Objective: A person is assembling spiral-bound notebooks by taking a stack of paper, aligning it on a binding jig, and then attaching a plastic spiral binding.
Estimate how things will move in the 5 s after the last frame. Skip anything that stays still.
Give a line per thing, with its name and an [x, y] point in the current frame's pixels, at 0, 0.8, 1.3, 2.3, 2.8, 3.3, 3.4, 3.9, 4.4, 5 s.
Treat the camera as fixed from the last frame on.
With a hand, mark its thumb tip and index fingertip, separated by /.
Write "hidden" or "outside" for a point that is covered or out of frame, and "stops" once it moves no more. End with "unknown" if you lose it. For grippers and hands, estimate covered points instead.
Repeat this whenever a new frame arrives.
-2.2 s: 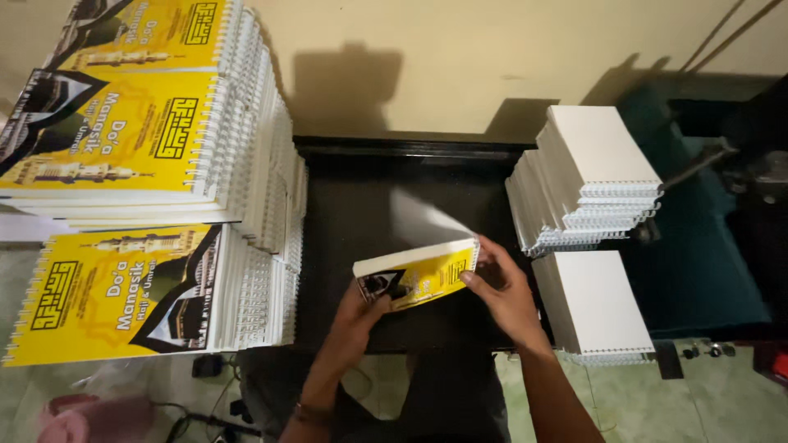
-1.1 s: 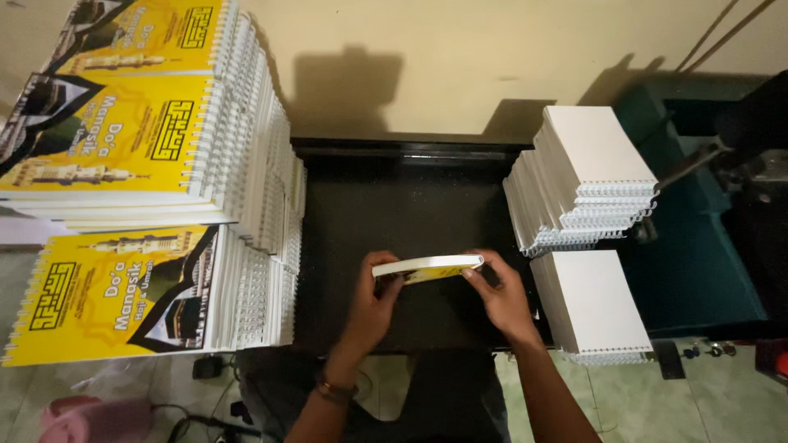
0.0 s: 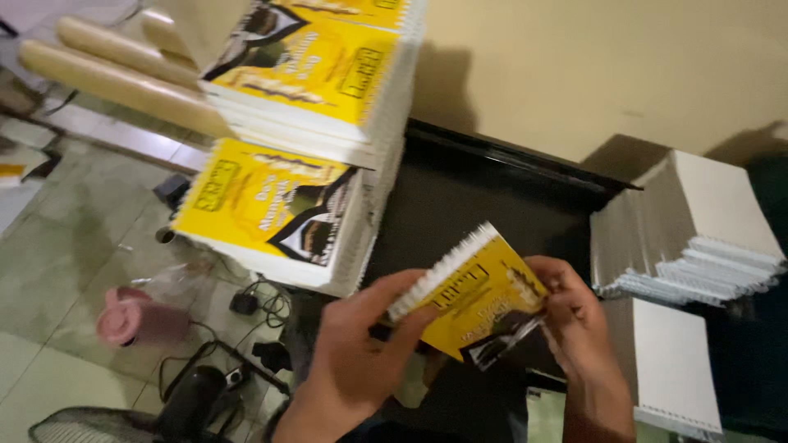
spiral notebook with yellow cover: [474, 299] [249, 193] [257, 199] stops
spiral notebook with yellow cover: [675, 363] [675, 363] [675, 363] [675, 363] [675, 363] [675, 363] [675, 363] [729, 355] [507, 301] [502, 307]
left hand: [430, 316]/[429, 288] [142, 197]/[145, 179] [189, 243]/[157, 186] [189, 241]/[165, 189] [418, 345]/[426, 332] [451, 314]/[459, 304] [450, 314]/[459, 303] [454, 313]/[466, 303] [513, 321]/[510, 291] [512, 320]/[518, 286]
right hand: [551, 301]/[527, 279] [331, 213]/[360, 175] [283, 326]/[328, 226] [310, 291]/[349, 219] [586, 353]/[584, 336] outside/[684, 433] outside/[680, 428] [769, 399]/[757, 388] [542, 317]/[538, 304] [536, 323]/[530, 298]

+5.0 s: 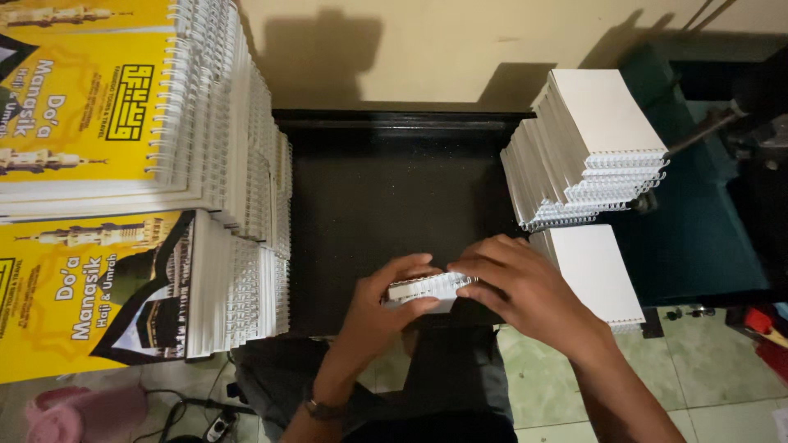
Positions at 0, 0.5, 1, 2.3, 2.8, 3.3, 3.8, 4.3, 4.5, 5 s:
spiral notebook with yellow cover: [427, 290] [429, 288] [428, 243] [417, 176] [418, 168] stops
left hand: [436, 307]/[435, 265] [422, 300]/[417, 258] [400, 277]/[387, 250] [412, 221]/[388, 180] [411, 209]/[381, 167] [413, 206]/[381, 167] [414, 207]/[382, 171] stops
right hand: [460, 300]/[448, 276] [459, 292]/[454, 268] [440, 204]/[444, 194] [428, 227]/[451, 192] [429, 212]/[448, 176] stops

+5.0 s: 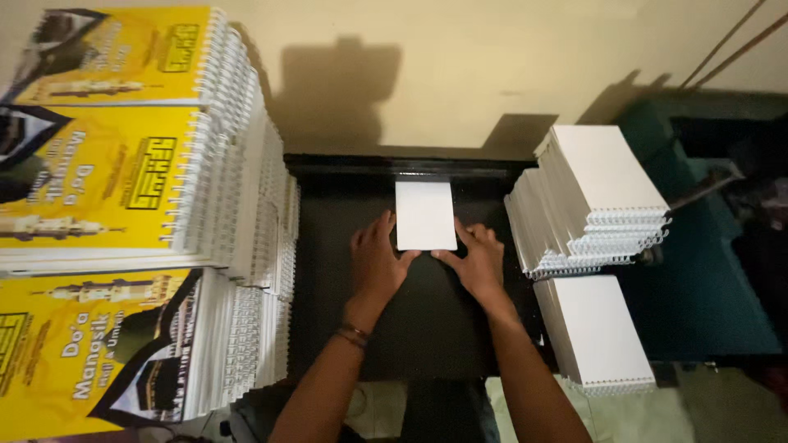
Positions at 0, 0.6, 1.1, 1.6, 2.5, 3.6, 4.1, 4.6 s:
spiral notebook with yellow cover: [425, 214] [424, 216] [421, 296] [434, 314] [412, 308] [427, 298] [432, 302] [360, 391]
left hand: [419, 258]/[391, 221] [421, 266]/[387, 221] [398, 284]/[384, 269] [408, 342]/[375, 306] [399, 351]/[391, 325] [395, 319]/[392, 301] [381, 337]/[375, 299] outside
right hand: [437, 258]/[455, 225] [437, 262]/[453, 227] [437, 290]/[451, 272] [450, 342]/[446, 322] [505, 290]/[466, 295] [452, 316]/[452, 296] [463, 320]/[460, 298] [451, 380]/[449, 366]

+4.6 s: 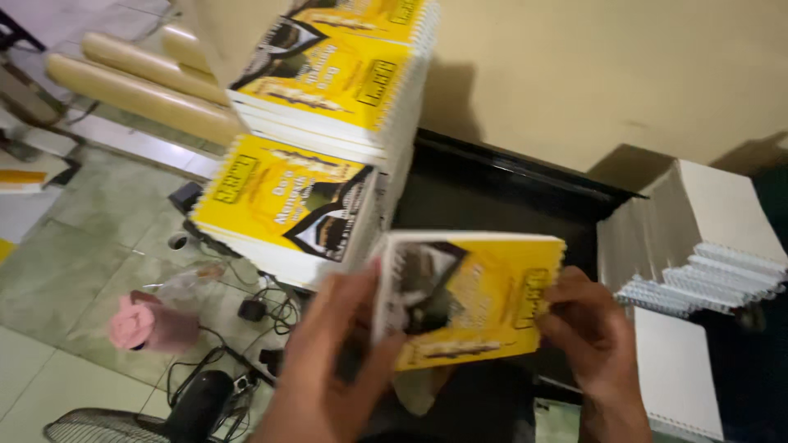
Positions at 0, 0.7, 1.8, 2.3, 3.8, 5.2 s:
spiral notebook with yellow cover: [468, 299] [283, 191] stops
white spiral notebook: [676, 373] [676, 373] [676, 373] [676, 373] [507, 300] [494, 281]
left hand: [402, 344]/[389, 273] [192, 185]/[184, 160] [196, 258]/[165, 221] [449, 327]/[453, 307] [518, 319]/[514, 285] [472, 295]/[461, 274]
right hand: [545, 321]/[549, 306] [346, 257]/[345, 205] [351, 283]/[380, 213] [644, 388]/[638, 364] [541, 306]/[531, 287] [522, 257]/[530, 243]

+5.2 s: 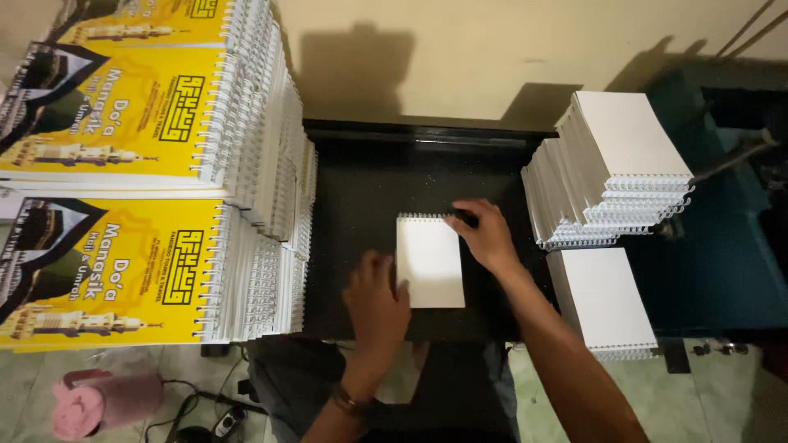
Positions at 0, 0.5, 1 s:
white spiral notebook: [430, 261] [426, 260] [435, 229]
left hand: [408, 286]/[392, 266] [404, 298]/[377, 263] [424, 277]/[401, 228]
right hand: [450, 229]/[455, 212] [470, 289]/[479, 260] [447, 282]/[465, 238]

